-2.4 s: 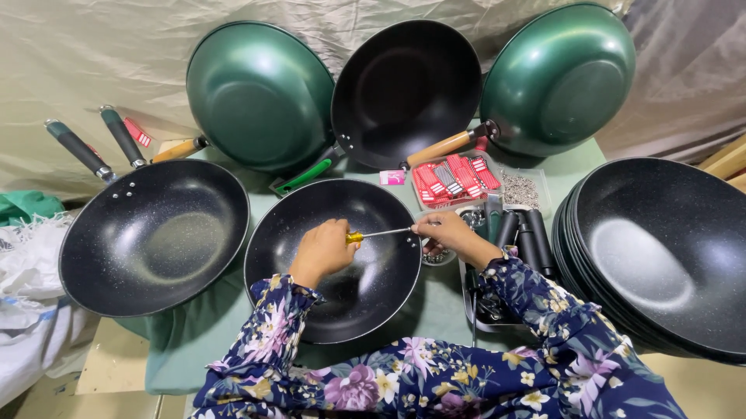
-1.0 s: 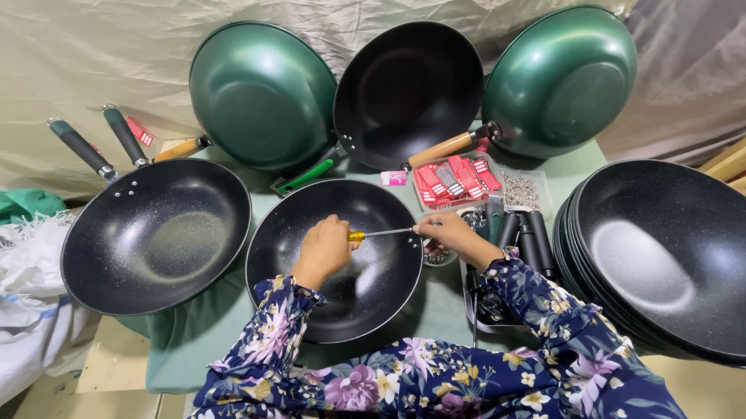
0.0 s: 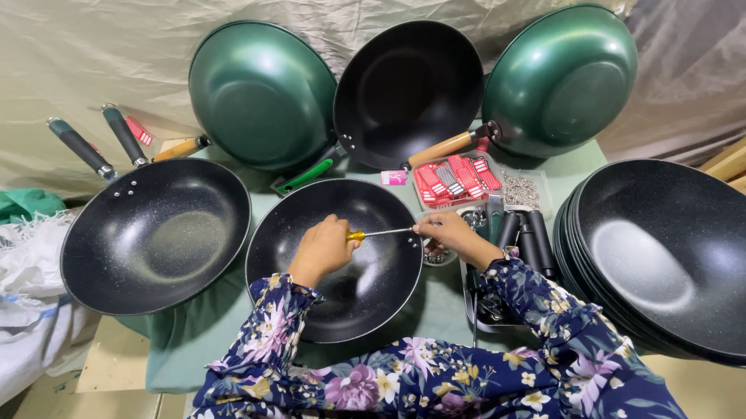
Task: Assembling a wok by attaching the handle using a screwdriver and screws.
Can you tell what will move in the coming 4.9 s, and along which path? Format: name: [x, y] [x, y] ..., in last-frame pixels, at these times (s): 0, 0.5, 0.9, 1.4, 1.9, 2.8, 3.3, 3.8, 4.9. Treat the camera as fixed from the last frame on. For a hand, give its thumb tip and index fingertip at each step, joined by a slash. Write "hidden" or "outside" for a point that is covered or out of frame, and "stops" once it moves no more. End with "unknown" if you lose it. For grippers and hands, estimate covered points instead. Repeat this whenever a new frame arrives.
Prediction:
left hand: [356, 244]/[344, 235] [356, 246]/[346, 232] [356, 245]/[343, 233] [356, 247]/[344, 242] [359, 251]/[347, 237] [356, 259]/[347, 249] [357, 260]/[347, 249] [358, 255]/[345, 246] [357, 254]/[344, 250]

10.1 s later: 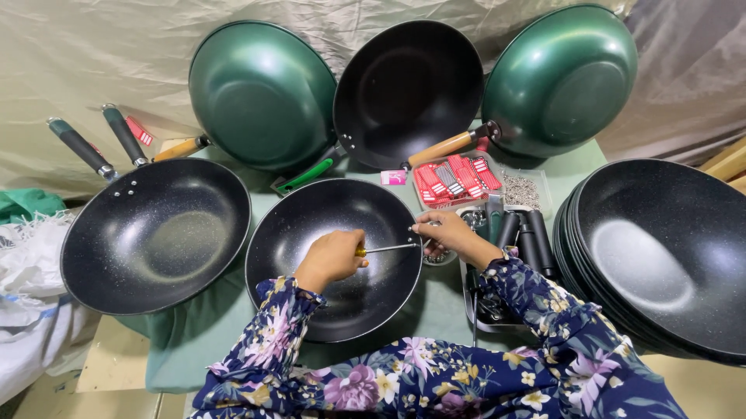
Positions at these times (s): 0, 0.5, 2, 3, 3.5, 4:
left hand: [365, 263]/[357, 251] [358, 258]/[352, 247] [359, 254]/[351, 249] stops

